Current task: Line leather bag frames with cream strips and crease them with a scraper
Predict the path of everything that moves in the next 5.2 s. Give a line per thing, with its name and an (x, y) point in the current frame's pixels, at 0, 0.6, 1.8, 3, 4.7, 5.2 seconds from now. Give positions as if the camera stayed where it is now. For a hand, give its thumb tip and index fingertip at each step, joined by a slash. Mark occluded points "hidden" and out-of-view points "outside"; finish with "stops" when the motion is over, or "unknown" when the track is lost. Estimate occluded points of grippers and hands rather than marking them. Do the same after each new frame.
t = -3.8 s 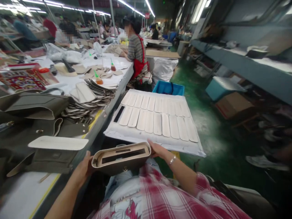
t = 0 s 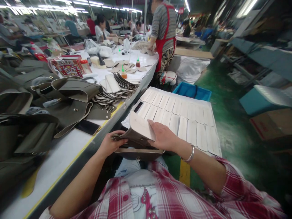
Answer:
olive insert with cream strip base: (141, 129) (133, 143) (139, 147) (139, 144) (142, 143) (142, 146)
left hand: (127, 139)/(126, 133) (111, 140)/(112, 135) (138, 160)/(139, 144) (141, 157)/(153, 146) (137, 150)/(138, 141) (118, 143)/(114, 151)
right hand: (150, 141)/(149, 121) (142, 154)/(135, 137) (145, 140)/(143, 127) (166, 147)/(158, 140) unknown

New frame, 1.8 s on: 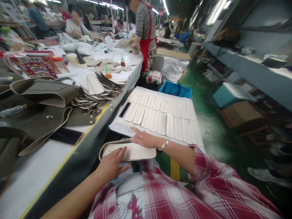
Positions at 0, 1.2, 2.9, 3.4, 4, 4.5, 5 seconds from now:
olive leather bag shell: (128, 157) (127, 156) (134, 157) (132, 158) (128, 158) stops
left hand: (129, 165)/(128, 148) (132, 161)/(143, 148) (126, 155)/(127, 145) (106, 149)/(101, 159) stops
right hand: (134, 143)/(132, 130) (155, 147)/(148, 141) unknown

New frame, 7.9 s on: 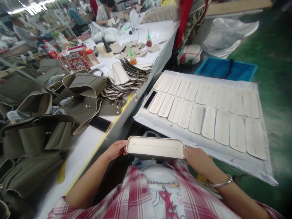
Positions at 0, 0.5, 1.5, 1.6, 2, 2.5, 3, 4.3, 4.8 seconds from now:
olive insert with cream strip base: (155, 147) (151, 149) (150, 149) (150, 149) (151, 147) (154, 148) (153, 151) (157, 153) (156, 152)
left hand: (127, 141)/(127, 149) (130, 144)/(123, 147) (174, 167)/(177, 156) (174, 168)/(177, 155) (178, 170)/(179, 155) (129, 144)/(130, 138) (133, 146)/(137, 139) (168, 146)/(175, 145) (160, 144)/(169, 144)
right hand: (187, 154)/(186, 157) (186, 150)/(187, 158) (187, 147)/(186, 154) (187, 148)/(188, 154) (179, 148)/(186, 153) (179, 151)/(175, 143) (182, 154)/(176, 148) (180, 145)/(176, 147) (176, 144)/(175, 145)

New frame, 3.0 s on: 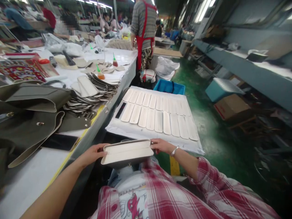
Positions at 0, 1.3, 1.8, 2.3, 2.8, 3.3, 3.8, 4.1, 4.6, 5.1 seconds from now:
olive leather bag shell: (128, 159) (130, 156) (129, 156) (128, 155) (126, 153) (127, 151) (126, 153) stops
left hand: (107, 152)/(110, 145) (139, 144)/(145, 142) (132, 144)/(139, 142) (124, 145)/(132, 142) (107, 149)/(115, 145) (100, 154)/(111, 146) (135, 157)/(137, 153) (141, 155)/(139, 157) (141, 152)/(140, 154) (140, 152)/(139, 154)
right hand: (149, 147)/(146, 144) (148, 140)/(146, 143) (145, 141)/(144, 142) (134, 141)/(130, 142) (120, 142)/(115, 145) (123, 142)/(119, 145) (148, 150)/(146, 144) (151, 154)/(150, 155) (150, 152)/(153, 150) (145, 153)/(142, 163)

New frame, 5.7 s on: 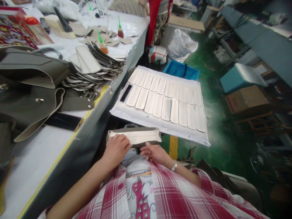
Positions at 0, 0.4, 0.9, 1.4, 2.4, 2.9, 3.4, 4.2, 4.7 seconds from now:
olive leather bag shell: (134, 140) (134, 139) (134, 140) (134, 141) (139, 143) (135, 142) (135, 142) (132, 145) (130, 146)
olive insert with cream strip base: (134, 137) (134, 136) (135, 136) (135, 137) (141, 137) (135, 136) (135, 136) (131, 141) (129, 143)
yellow plastic scraper: (3, 195) (3, 195) (3, 195) (3, 195) (3, 195) (63, 170) (123, 146) (164, 134) (161, 131)
left hand: (131, 145)/(129, 146) (130, 143)/(128, 146) (111, 146)/(112, 147) (106, 148)/(106, 136) (25, 172)/(21, 169) unknown
right hand: (146, 142)/(141, 150) (136, 143)/(131, 152) (122, 144)/(116, 155) (113, 145)/(106, 160) (126, 145)/(124, 156) (115, 164)/(115, 177) (128, 146)/(120, 156) (167, 130)/(164, 130) (158, 121)/(160, 127)

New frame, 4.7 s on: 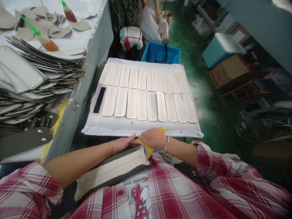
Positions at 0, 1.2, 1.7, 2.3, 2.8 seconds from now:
yellow plastic scraper: (147, 145) (156, 153) (165, 169) (162, 165) (159, 165)
left hand: (136, 133)/(142, 146) (146, 157)/(144, 143) (144, 166)/(140, 145) (139, 162)/(143, 146) (138, 161)/(144, 147)
right hand: (139, 136)/(145, 139) (144, 147)/(149, 146) (158, 162)/(159, 166) (154, 164)/(151, 161) (151, 163)/(150, 161)

